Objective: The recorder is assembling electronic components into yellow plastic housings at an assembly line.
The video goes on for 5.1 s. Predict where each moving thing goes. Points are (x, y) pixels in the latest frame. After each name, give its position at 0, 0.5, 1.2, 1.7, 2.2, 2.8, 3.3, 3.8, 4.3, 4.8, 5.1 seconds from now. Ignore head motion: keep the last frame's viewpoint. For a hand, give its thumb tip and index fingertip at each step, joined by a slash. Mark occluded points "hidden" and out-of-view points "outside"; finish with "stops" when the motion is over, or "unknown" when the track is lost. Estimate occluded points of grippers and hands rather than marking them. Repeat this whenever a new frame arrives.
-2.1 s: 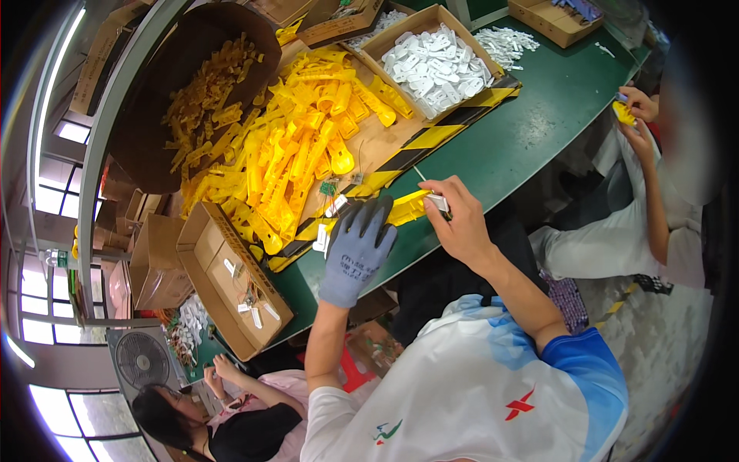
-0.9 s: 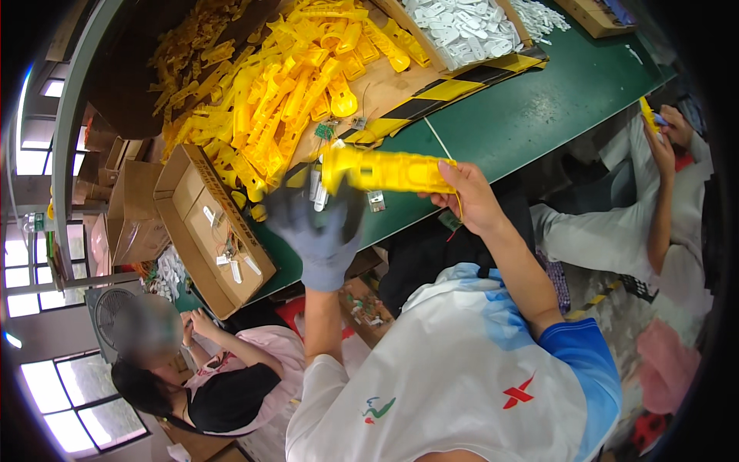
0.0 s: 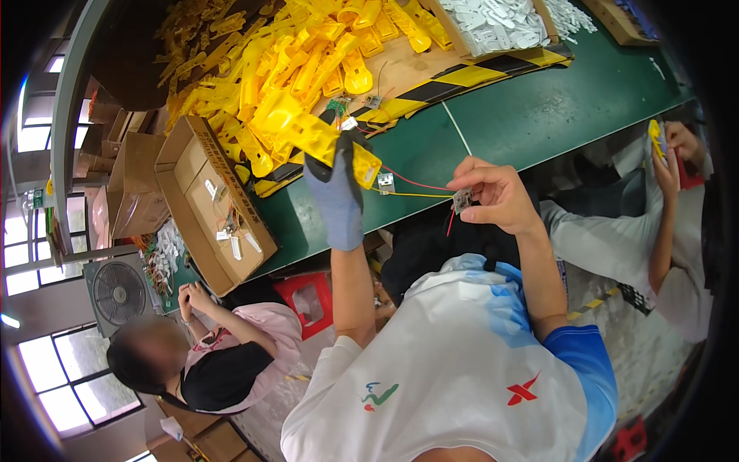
yellow plastic housing: (320, 139) (409, 159) (423, 182) (428, 183) (428, 183) (414, 186) (418, 179) (426, 181) (436, 182) stops
green circuit board with wired white module: (462, 201) (430, 167) (425, 165) (428, 165) (422, 166) (408, 171) (410, 161) (419, 158) (428, 159) stops
small white plastic piece: hidden hidden hidden hidden hidden hidden hidden (444, 179) (455, 160) (439, 156) (439, 158)
left hand: (345, 142)/(330, 127) (421, 177)/(404, 149) (398, 172)/(421, 169) (402, 172)/(428, 174) (417, 172)/(427, 166) (414, 170)/(419, 169) (414, 159)/(410, 148) (416, 158)/(414, 139) (429, 166)/(427, 150) stops
right hand: (464, 218)/(451, 185) (431, 162)/(438, 174) (431, 161)/(431, 156) (433, 160)/(435, 155) (428, 160)/(438, 156) (440, 153)/(437, 150) (505, 31)/(511, 26) (448, 177)/(441, 178) (445, 169)/(447, 171) (439, 175)/(434, 148) (437, 173)/(433, 145)

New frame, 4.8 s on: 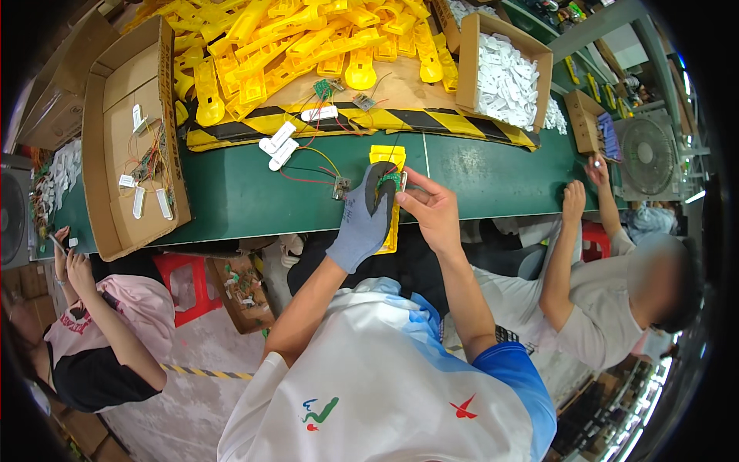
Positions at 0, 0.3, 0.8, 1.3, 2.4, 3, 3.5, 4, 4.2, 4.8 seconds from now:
yellow plastic housing: (390, 202) (392, 202) (388, 204) (389, 205) (392, 203) (394, 196) (432, 187) (514, 161) (550, 157) (598, 218)
green circuit board with wired white module: (391, 180) (393, 180) (393, 187) (396, 188) (394, 183) (399, 182) (469, 163) (519, 151) (554, 150) (602, 173)
small white plastic piece: (404, 180) (404, 182) (400, 186) (401, 186) (397, 185) (400, 183) (437, 178) hidden hidden hidden
left hand: (391, 187)/(391, 169) (391, 188)/(391, 174) (383, 193)/(389, 177) (385, 195)/(392, 180) (386, 192)/(384, 178) (391, 194)/(388, 175) (427, 176)/(417, 153) (395, 135)/(354, 98) (275, 91)/(230, 70) (179, 182)/(145, 177)
right hand: (399, 198)/(400, 170) (398, 196)/(401, 168) (395, 199)/(399, 172) (397, 197)/(397, 174) (397, 197)/(394, 176) (400, 211)/(403, 178) (423, 215)/(446, 186) (505, 186)/(519, 172) (539, 169)/(554, 169) (571, 440)/(584, 442)

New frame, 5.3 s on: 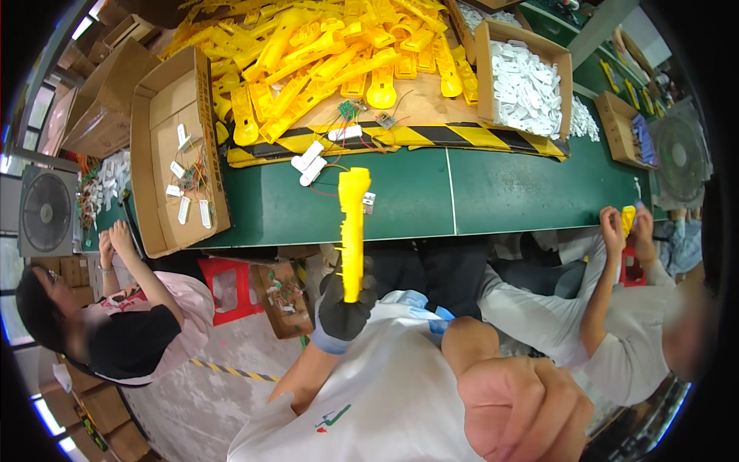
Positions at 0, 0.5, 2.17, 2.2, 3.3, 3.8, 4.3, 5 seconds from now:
yellow plastic housing: (352, 231) (349, 233) (332, 217) (328, 217) (322, 180) (306, 170) (373, 196) (380, 207)
green circuit board with wired white module: (386, 120) (386, 120) (409, 231) (407, 231) (428, 251) (438, 250) (411, 217) (404, 215)
left hand: (330, 281)/(353, 250) (375, 277)/(353, 228) (354, 220)/(335, 202) (354, 221)/(332, 204) (340, 188)/(317, 166) (328, 180)/(300, 158) (380, 217)/(371, 167) (394, 215)/(385, 195)
right hand: outside (372, 159)/(372, 139) (411, 231)/(416, 236) (411, 232)/(416, 237) (420, 250)/(427, 244) (430, 276)/(432, 243) (423, 216)/(420, 211) (418, 214)/(409, 207)

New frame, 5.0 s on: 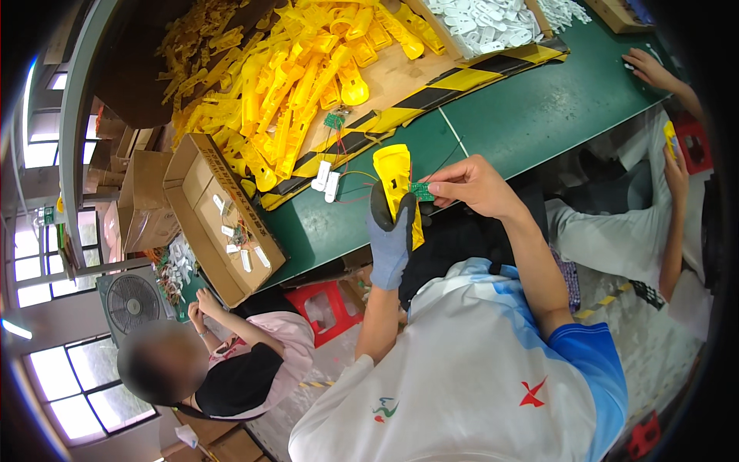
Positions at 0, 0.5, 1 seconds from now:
yellow plastic housing: (397, 194) (411, 199) (418, 200)
left hand: (412, 197)/(399, 180) (389, 190)/(414, 179) (405, 186)/(421, 185)

